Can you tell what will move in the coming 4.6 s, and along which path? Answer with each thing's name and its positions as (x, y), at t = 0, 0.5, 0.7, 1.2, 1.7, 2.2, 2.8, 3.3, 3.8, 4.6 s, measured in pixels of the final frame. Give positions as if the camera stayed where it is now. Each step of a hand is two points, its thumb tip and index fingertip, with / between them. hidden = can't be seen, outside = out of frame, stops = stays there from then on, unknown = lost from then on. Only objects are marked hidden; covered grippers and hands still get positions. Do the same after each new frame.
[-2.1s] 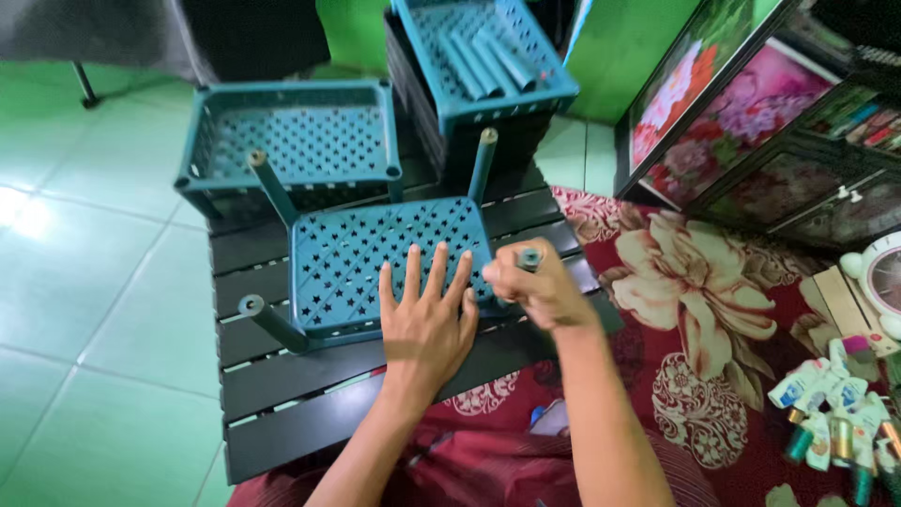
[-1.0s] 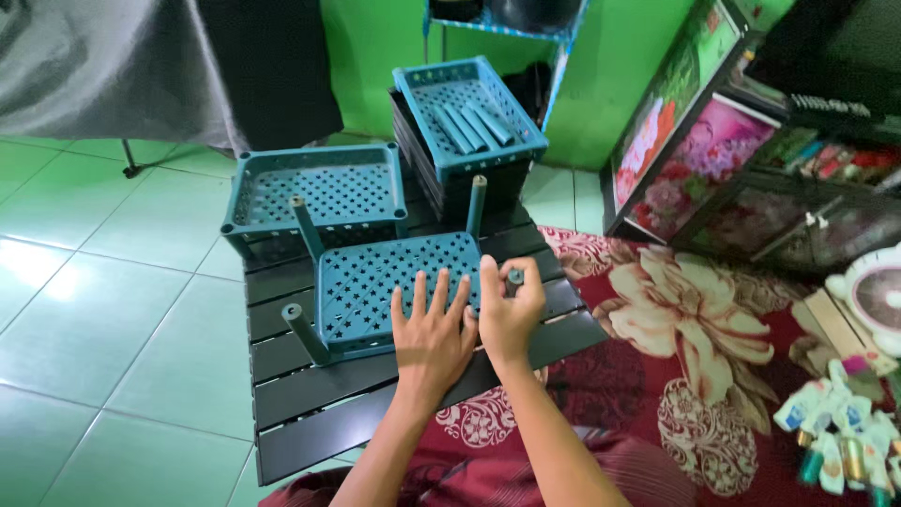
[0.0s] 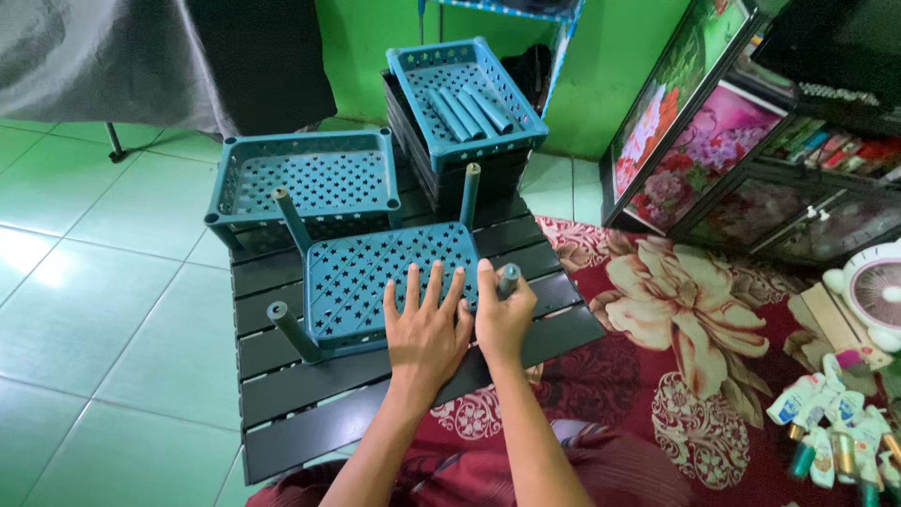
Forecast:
right hand: (485, 267)/(490, 294) (474, 275)/(487, 281) (477, 256)/(493, 280) (486, 273)/(498, 272) (476, 256)/(492, 283) (468, 280)/(486, 283) (481, 276)/(490, 281) (490, 272)/(495, 288) (490, 277)/(496, 273) (491, 265)/(498, 281)

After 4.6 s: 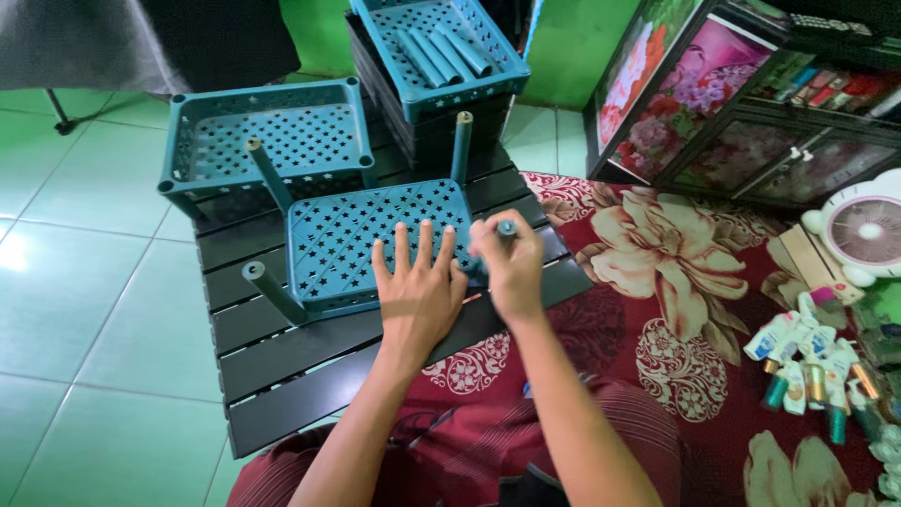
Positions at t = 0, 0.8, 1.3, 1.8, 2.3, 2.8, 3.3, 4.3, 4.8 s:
teal plastic leg tube: (498, 248) (480, 257) (488, 254) (483, 244) (486, 245) (482, 246) (487, 248) (484, 257) (491, 255)
right hand: (477, 226)/(484, 243) (458, 239)/(466, 251) (456, 229)/(469, 252) (454, 225)/(477, 220) (464, 195)/(479, 226) (455, 209)/(470, 237) (446, 235)/(470, 230) (471, 252)/(484, 234) (484, 272)/(494, 256)

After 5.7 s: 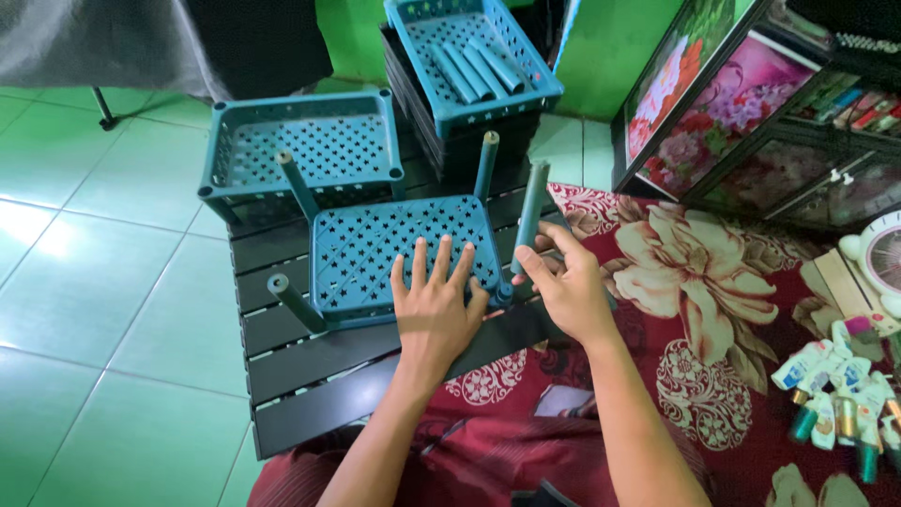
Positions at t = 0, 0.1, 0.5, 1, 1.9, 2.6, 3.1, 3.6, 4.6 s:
teal perforated rack tray: (403, 258) (401, 258) (402, 271) (400, 269) (391, 293) (394, 298) (396, 297) stops
teal plastic leg tube: (531, 217) (530, 199) (520, 102) (486, 72) (455, 79) stops
teal plastic leg tube: (486, 166) (486, 166) (486, 166) (486, 166) (486, 166) (486, 166) (506, 216) (505, 216) (512, 208)
left hand: (472, 284)/(467, 246) (473, 284)/(465, 245) (472, 286)/(456, 250) (471, 287)/(455, 250) (465, 280)/(449, 280) (494, 253)/(477, 243) (492, 255)/(478, 246) (488, 268)/(475, 248) (498, 264)/(480, 239)
right hand: (520, 253)/(522, 231) (523, 237)/(523, 217) (528, 144)/(532, 123) (477, 77)/(485, 82) (518, 253)/(516, 232) (507, 260)/(509, 244) (509, 214)/(516, 192) (477, 172)/(486, 205) (476, 185)/(492, 203)

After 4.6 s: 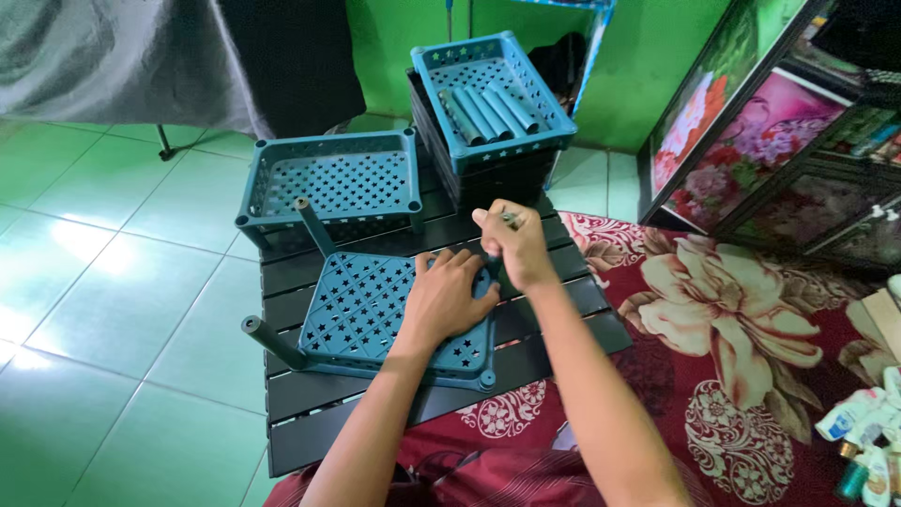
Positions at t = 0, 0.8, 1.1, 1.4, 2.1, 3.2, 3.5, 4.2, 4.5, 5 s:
right hand: (476, 215)/(492, 233) (475, 235)/(502, 245) (472, 220)/(486, 240) (467, 230)/(482, 236) (473, 218)/(490, 237) (477, 208)/(484, 221) (471, 205)/(485, 222) (464, 216)/(489, 235) (472, 217)/(492, 208) (484, 229)/(490, 207)

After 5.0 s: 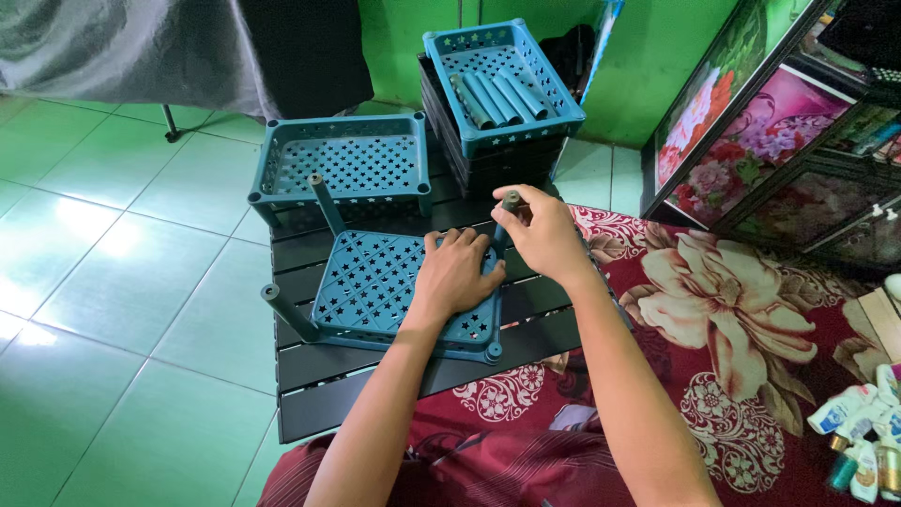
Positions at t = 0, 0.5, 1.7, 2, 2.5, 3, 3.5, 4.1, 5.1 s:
teal plastic leg tube: (504, 224) (504, 217) (504, 217) (501, 217) (501, 220) (524, 207) (535, 217) (535, 213) (545, 112)
right hand: (495, 212)/(501, 190) (499, 232)/(507, 221) (496, 229)/(510, 213) (495, 234)/(508, 209) (496, 234)/(505, 218) (520, 222)/(518, 199) (553, 216)/(524, 212) (548, 223)/(523, 215) (558, 151)/(558, 136)

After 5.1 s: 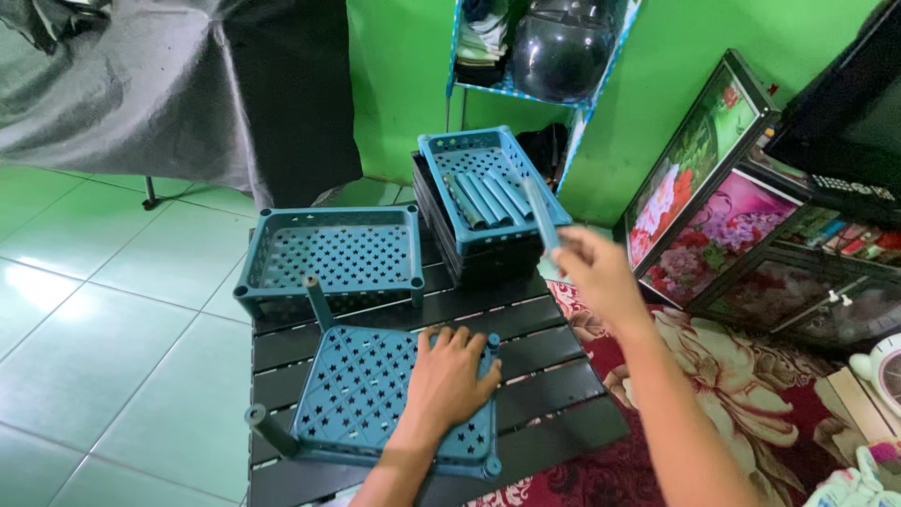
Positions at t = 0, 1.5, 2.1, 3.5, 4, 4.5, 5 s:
teal perforated rack tray: (398, 394) (437, 381) (488, 378) (488, 394) stops
teal plastic leg tube: (542, 215) (518, 186) stops
teal plastic leg tube: (273, 432) (273, 432) (273, 432) (383, 440) (389, 433) stops
left hand: (497, 365)/(480, 341) (385, 464)/(375, 464) (409, 432)/(389, 407) (426, 428)/(414, 391) (426, 425)/(405, 394) (417, 413)/(402, 380) (425, 422)/(408, 406)
right hand: (556, 253)/(554, 237) (506, 353)/(512, 326) (538, 350)/(547, 327) (381, 371)/(391, 416) (371, 396)/(393, 420) (359, 391)/(375, 394) (354, 384)/(389, 410)

